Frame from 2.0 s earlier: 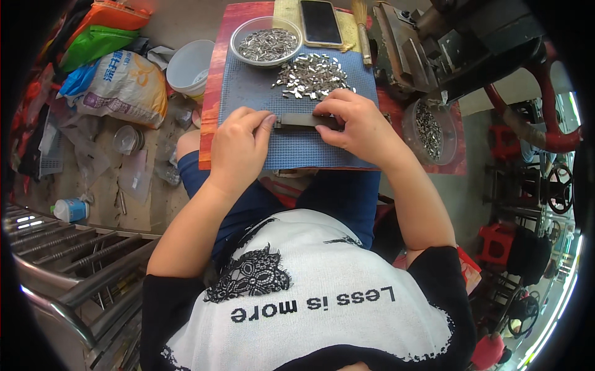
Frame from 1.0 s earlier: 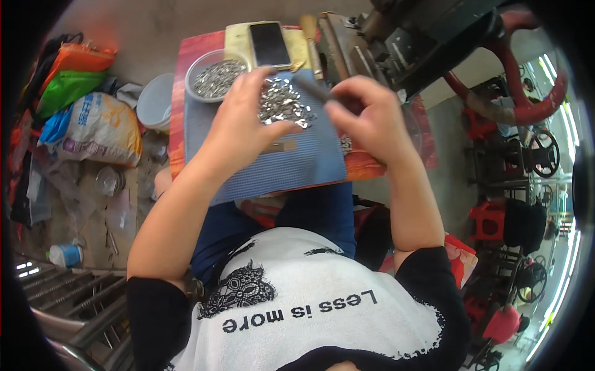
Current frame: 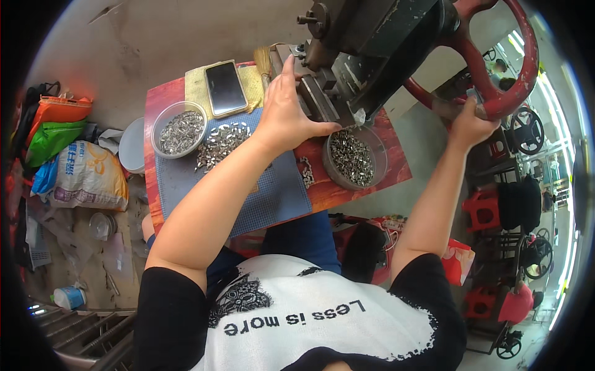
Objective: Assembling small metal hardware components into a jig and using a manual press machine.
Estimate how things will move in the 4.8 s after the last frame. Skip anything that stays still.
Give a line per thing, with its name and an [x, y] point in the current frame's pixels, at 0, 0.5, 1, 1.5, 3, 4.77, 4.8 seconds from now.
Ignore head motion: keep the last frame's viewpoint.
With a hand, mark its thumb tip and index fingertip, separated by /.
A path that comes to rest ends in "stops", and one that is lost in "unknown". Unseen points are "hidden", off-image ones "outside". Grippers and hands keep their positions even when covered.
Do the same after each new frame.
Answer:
dark slotted metal jig bar: [318, 100] [317, 82] [320, 97] [355, 107] [277, 162] [240, 190] [240, 190]
flat grey metal cover strip: [321, 97] [319, 79] [323, 95] [358, 104] [270, 138] stops
red press handwheel: [470, 51] [472, 57] [472, 56] [465, 68] stops
left hand: [337, 129]/[289, 58] [330, 101]/[289, 39] [338, 123]/[287, 57] [357, 147]/[345, 57] [238, 189]/[238, 181] [207, 177]/[208, 172] [207, 177]/[208, 172]
right hand: [476, 90]/[494, 103] [513, 67]/[518, 68] [493, 90]/[499, 91] [430, 119]/[436, 121] [275, 176]/[272, 155] [229, 169]/[226, 162] [229, 170]/[226, 163]

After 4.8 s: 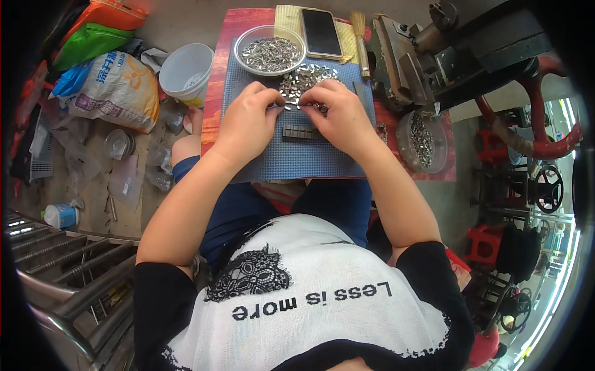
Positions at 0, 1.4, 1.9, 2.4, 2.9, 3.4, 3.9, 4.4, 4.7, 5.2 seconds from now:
left hand: [278, 110]/[280, 105] [275, 116]/[276, 109] [286, 130]/[281, 124] [306, 118]/[309, 110] [307, 110]/[305, 104] [284, 116]/[282, 111] [282, 118]/[283, 111] [286, 117]/[284, 112] [287, 119]/[286, 114] [289, 133]/[288, 125]
right hand: [306, 109]/[305, 102] [315, 111]/[313, 106] [338, 128]/[339, 120] [336, 137]/[335, 130] [333, 116]/[336, 111] [330, 136]/[331, 127] [328, 120]/[324, 112] [322, 135]/[322, 127] [318, 139]/[320, 132] [316, 106]/[321, 100]

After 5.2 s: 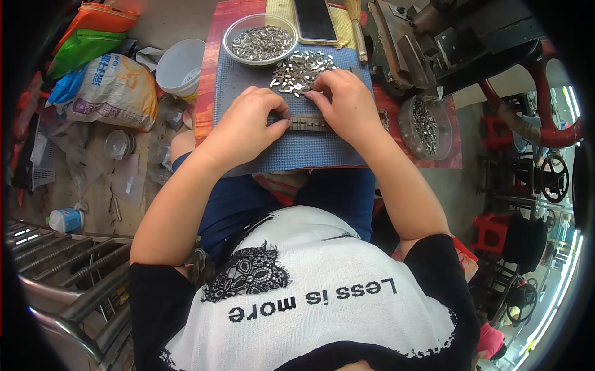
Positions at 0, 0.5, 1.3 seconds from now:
left hand: [284, 122]/[283, 114] [291, 96]/[294, 90] [291, 113]/[288, 108]
right hand: [313, 93]/[318, 87] [313, 111]/[315, 104] [310, 90]/[312, 85]

